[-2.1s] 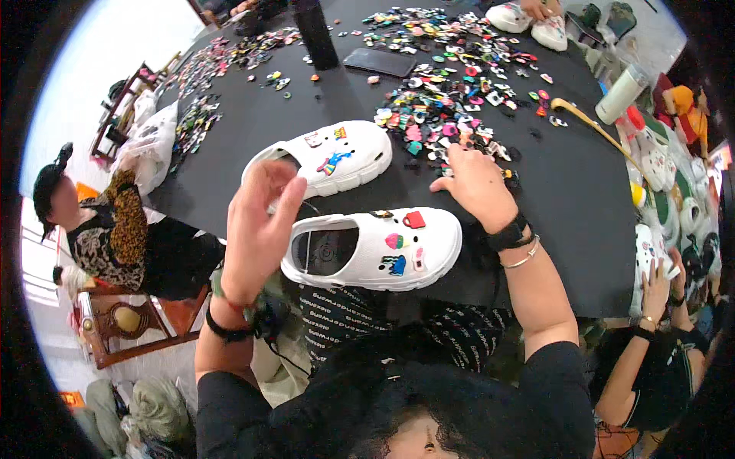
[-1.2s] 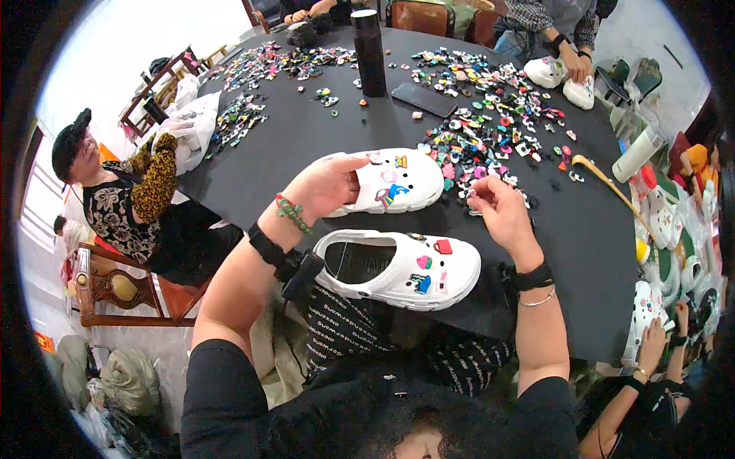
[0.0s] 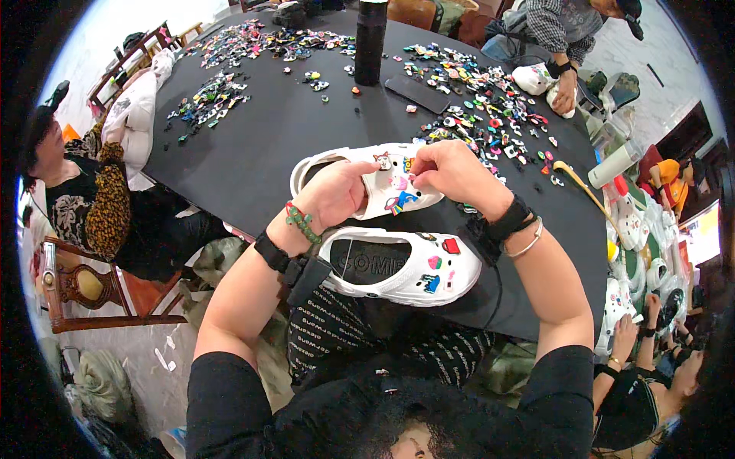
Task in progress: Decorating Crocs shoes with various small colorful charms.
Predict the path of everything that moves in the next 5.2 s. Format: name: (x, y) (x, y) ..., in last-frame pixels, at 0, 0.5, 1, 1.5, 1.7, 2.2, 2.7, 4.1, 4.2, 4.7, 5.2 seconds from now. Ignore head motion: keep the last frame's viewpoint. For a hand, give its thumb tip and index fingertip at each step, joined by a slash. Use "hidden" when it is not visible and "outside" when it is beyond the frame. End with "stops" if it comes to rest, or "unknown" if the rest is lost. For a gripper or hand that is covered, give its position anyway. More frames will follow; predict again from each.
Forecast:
white clog with cartoon charms: (373, 180) (378, 180) (379, 185) (382, 184) (380, 180) (392, 171) (447, 182) (614, 233) stops
white clog with red bag charm: (397, 266) (397, 266) (397, 266) (397, 266) (397, 266) (380, 274) (420, 271) (600, 262) stops
left hand: (363, 165)/(392, 169) (385, 171)/(398, 169) (385, 173)/(389, 183) (386, 172)/(399, 175) (373, 163)/(386, 172) (347, 170)/(358, 171) (281, 160)/(296, 151) (348, 224)/(354, 210) stops
right hand: (419, 182)/(417, 173) (421, 181)/(413, 127) (415, 197)/(397, 142) (421, 187)/(417, 144) (415, 168)/(420, 137) (357, 225)/(356, 218) (436, 229)/(434, 218) (534, 205)/(536, 201) (519, 204)/(522, 202) (482, 236)/(496, 223) (494, 228)/(498, 221)

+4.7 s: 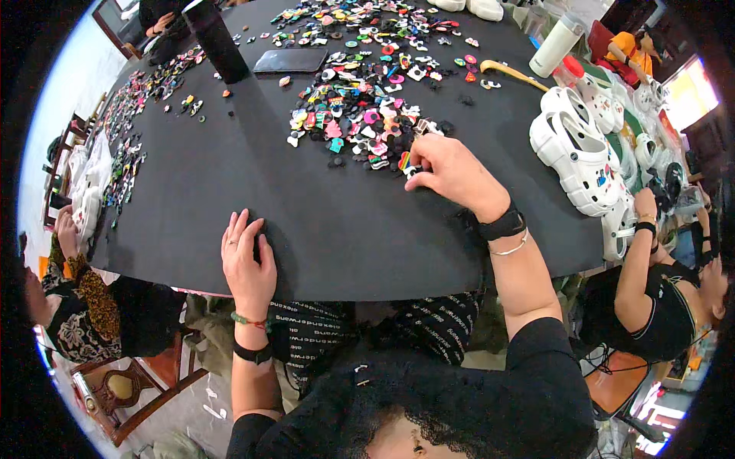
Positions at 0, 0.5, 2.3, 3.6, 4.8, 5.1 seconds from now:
number five charm: (411, 171) (415, 167) (416, 149) (419, 139) (413, 168) (415, 165)
right hand: (410, 186)/(420, 164) (421, 171)/(424, 160) (424, 143)/(423, 145) (423, 148)/(429, 143) (421, 167)/(426, 156) (414, 181)/(423, 167)

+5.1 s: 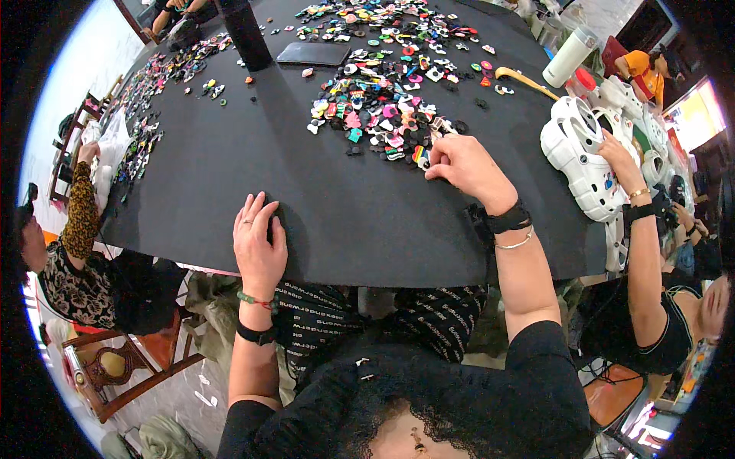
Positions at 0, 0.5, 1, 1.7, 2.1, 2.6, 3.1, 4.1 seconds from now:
number five charm: (429, 161) (432, 157) (432, 150) (438, 127) (438, 127) (443, 126) (458, 127) (440, 140)
right hand: (427, 176)/(437, 163) (426, 169)/(439, 158) (431, 157)/(435, 152) (446, 126)/(443, 138) (446, 126)/(441, 135) (448, 122)/(449, 127) (453, 127)/(455, 128) (445, 142)/(439, 137)

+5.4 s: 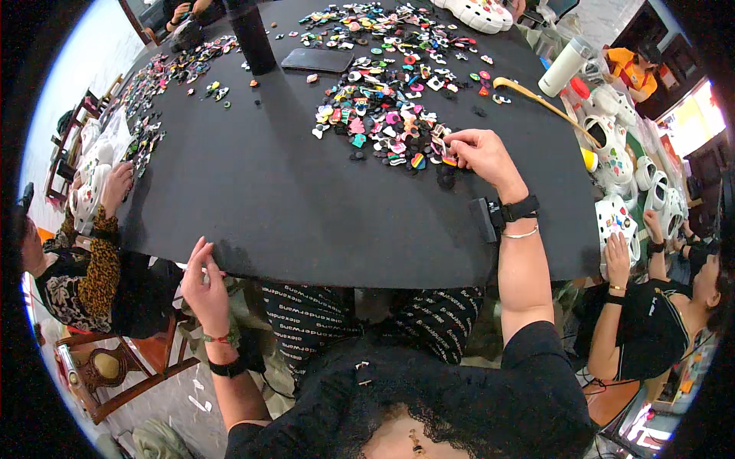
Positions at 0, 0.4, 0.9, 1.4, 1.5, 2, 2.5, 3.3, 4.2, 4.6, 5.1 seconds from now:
number five charm: (447, 143) (439, 150) (431, 161) stops
green woven sack: (239, 316) (239, 316) (239, 316) (225, 325) (231, 321) (231, 344) (231, 345) (240, 348) (224, 350) (224, 351) (229, 346)
left hand: (208, 257)/(209, 245) (195, 289)/(194, 275) (196, 301)/(194, 289) (229, 345)/(226, 342) (239, 343)/(239, 343) (254, 332)/(250, 332) (297, 327)/(297, 323) (308, 398)/(307, 396) (293, 341)/(292, 339) (261, 370)/(267, 374) (259, 324)/(257, 327)
right hand: (453, 143)/(446, 144) (440, 155)/(443, 144) (446, 153)/(444, 152) (414, 182)/(414, 174) (378, 240)/(373, 227) (356, 262)/(346, 250) (363, 251)/(355, 241) stops

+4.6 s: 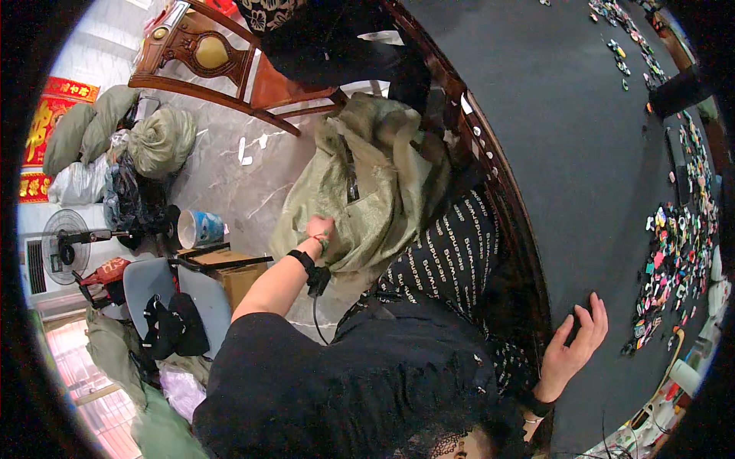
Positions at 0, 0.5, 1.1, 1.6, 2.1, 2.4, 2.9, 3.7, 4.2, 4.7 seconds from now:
green woven sack: (362, 189) (361, 182) (369, 182) (377, 169) (379, 180) (379, 180) (379, 180) (379, 180) (376, 198) (373, 193)
bagged pair of teal clogs: hidden hidden hidden (372, 176) (352, 178) (357, 170) (337, 81) (624, 169) (616, 173) (616, 173)
left hand: (343, 216)/(340, 221) (383, 183)/(376, 180) (407, 152)/(407, 165) (386, 197)/(375, 162) (359, 187)/(348, 176) (353, 184)/(350, 166) (221, 84)/(215, 46) (586, 78)/(588, 87) (397, 162)/(394, 156) (416, 233)/(423, 234)

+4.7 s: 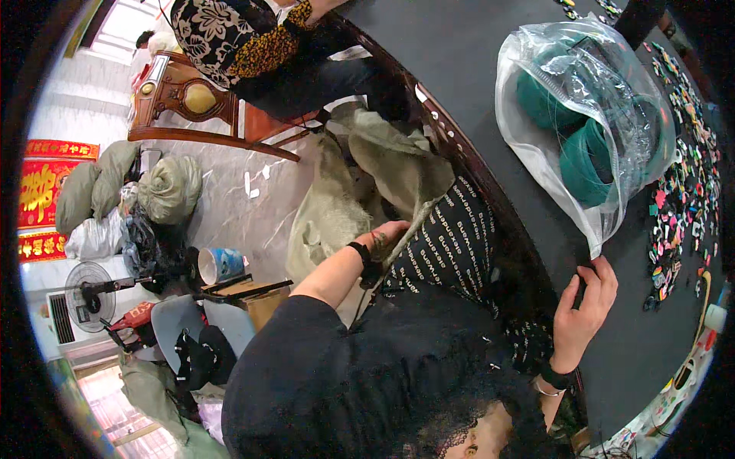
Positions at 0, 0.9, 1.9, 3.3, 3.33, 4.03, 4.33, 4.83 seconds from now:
green woven sack: (362, 201) (348, 212) (346, 204) (360, 192) stops
left hand: (412, 230)/(419, 230) (345, 282)/(342, 273) (364, 261)/(366, 248) (377, 253)/(380, 238) (378, 253)/(380, 238) (368, 233)/(361, 220) (325, 230)/(316, 217) (211, 115)/(149, 85)
right hand: (578, 279)/(584, 269) (576, 275)/(583, 264) (563, 278)/(573, 269) stops

